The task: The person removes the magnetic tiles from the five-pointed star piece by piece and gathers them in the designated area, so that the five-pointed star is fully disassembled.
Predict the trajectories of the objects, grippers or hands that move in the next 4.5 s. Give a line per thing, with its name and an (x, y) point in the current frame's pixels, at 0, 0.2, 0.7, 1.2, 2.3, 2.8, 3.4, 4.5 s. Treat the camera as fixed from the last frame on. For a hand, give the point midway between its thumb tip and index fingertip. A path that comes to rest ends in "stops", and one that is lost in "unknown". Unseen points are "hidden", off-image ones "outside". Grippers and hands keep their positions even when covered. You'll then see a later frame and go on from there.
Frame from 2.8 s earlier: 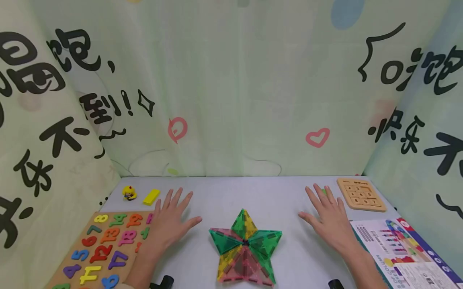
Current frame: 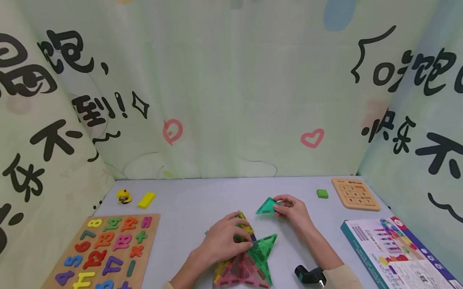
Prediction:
teal-green triangular magnetic tile: (268, 207) (269, 202) (267, 194) stops
green triangular magnetic tile: (264, 246) (264, 246) (264, 246) (264, 246) (264, 247) (264, 247) (266, 234) (271, 209)
right hand: (278, 201) (278, 196) (276, 191) (281, 194) (273, 236) (274, 236) (278, 224) (285, 203)

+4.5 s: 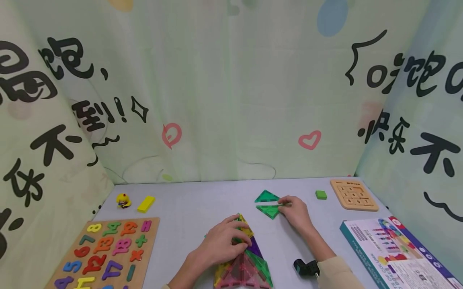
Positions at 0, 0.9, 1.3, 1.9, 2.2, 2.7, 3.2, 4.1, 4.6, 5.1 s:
purple triangular magnetic tile: (255, 246) (253, 246) (254, 245) (253, 242) (263, 234) (273, 229) stops
green triangular magnetic tile: (261, 266) (261, 266) (261, 266) (261, 266) (261, 266) (261, 266) (261, 266) (264, 268) (269, 255) (302, 207)
left hand: (254, 242) (253, 241) (254, 239) (256, 238) (254, 239) (257, 248) (257, 249) (256, 251) (257, 256) (257, 256)
right hand: (284, 204) (262, 241) (260, 243) (258, 241) (272, 230) (284, 229) (277, 232) (267, 255) (272, 241) (306, 199)

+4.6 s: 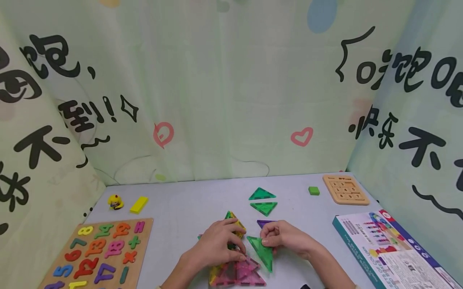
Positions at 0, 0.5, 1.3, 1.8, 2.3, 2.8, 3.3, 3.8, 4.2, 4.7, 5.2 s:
green triangular magnetic tile: (263, 252) (295, 203) (294, 199) (300, 201) stops
pink triangular magnetic tile: (247, 274) (247, 274) (247, 274) (249, 271) (252, 269) (253, 264) (263, 250) (290, 216) stops
right hand: (267, 238) (299, 196) (299, 197) (260, 253) (259, 260) (260, 257) (271, 242) (298, 212) (299, 209) (276, 227) (258, 254)

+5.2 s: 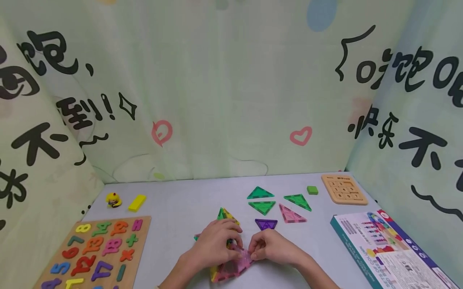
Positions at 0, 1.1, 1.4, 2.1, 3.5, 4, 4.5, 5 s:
pink equilateral magnetic tile: (244, 259) (291, 238) stops
yellow triangular magnetic tile: (230, 217) (230, 217) (230, 217) (228, 220) (229, 196) stops
purple triangular magnetic tile: hidden hidden hidden hidden (237, 238) (237, 238) (234, 237) (231, 223)
green triangular magnetic tile: (221, 214) (221, 214) (221, 214) (217, 223) stops
left hand: (248, 249) (243, 229) (237, 220) stops
right hand: (256, 253) (303, 231) (292, 224) (236, 216) (236, 187) (237, 211) (235, 237) (234, 222)

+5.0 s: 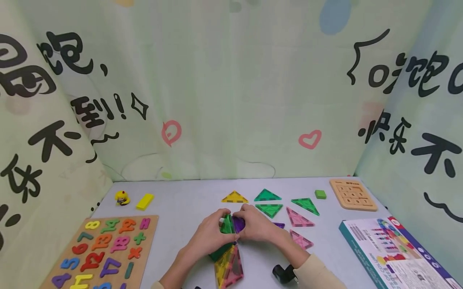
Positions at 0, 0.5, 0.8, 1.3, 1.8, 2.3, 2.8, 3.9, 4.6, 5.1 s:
purple triangular magnetic tile: (239, 225) (237, 215) stops
green triangular magnetic tile: (228, 225) (228, 225) (228, 225) (231, 224) (247, 240) (239, 239) (234, 232) stops
pink triangular magnetic tile: hidden hidden hidden hidden hidden hidden hidden (207, 241) (202, 207) (204, 204)
left hand: (242, 221) (240, 222) (241, 222) (241, 223) (239, 227) (237, 228) (234, 230) (214, 234) (206, 201) (207, 204)
right hand: (241, 224) (241, 212) (238, 218) (240, 223) (252, 232) (245, 226) (230, 245) (227, 242) (232, 242) (234, 239)

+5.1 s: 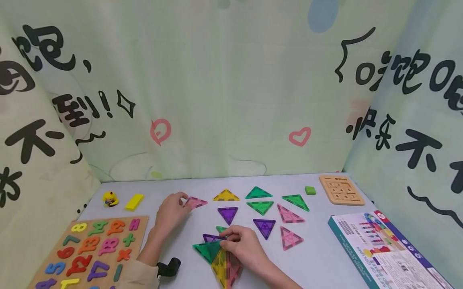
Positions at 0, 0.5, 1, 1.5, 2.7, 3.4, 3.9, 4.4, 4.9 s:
teal-green triangular magnetic tile: (208, 250) (210, 251) (208, 251) (202, 224) (200, 217) stops
purple triangular magnetic tile: (211, 238) (211, 238) (211, 238) (212, 251) (211, 254) (206, 242) (204, 242) hidden hidden
left hand: (198, 203) (210, 244) (208, 244) (202, 225) (214, 242) (208, 233) (208, 233) (230, 253) (233, 250)
right hand: (225, 237) (227, 236) (224, 238) (223, 240) (222, 243) (225, 245) (231, 254) (236, 249) (237, 245)

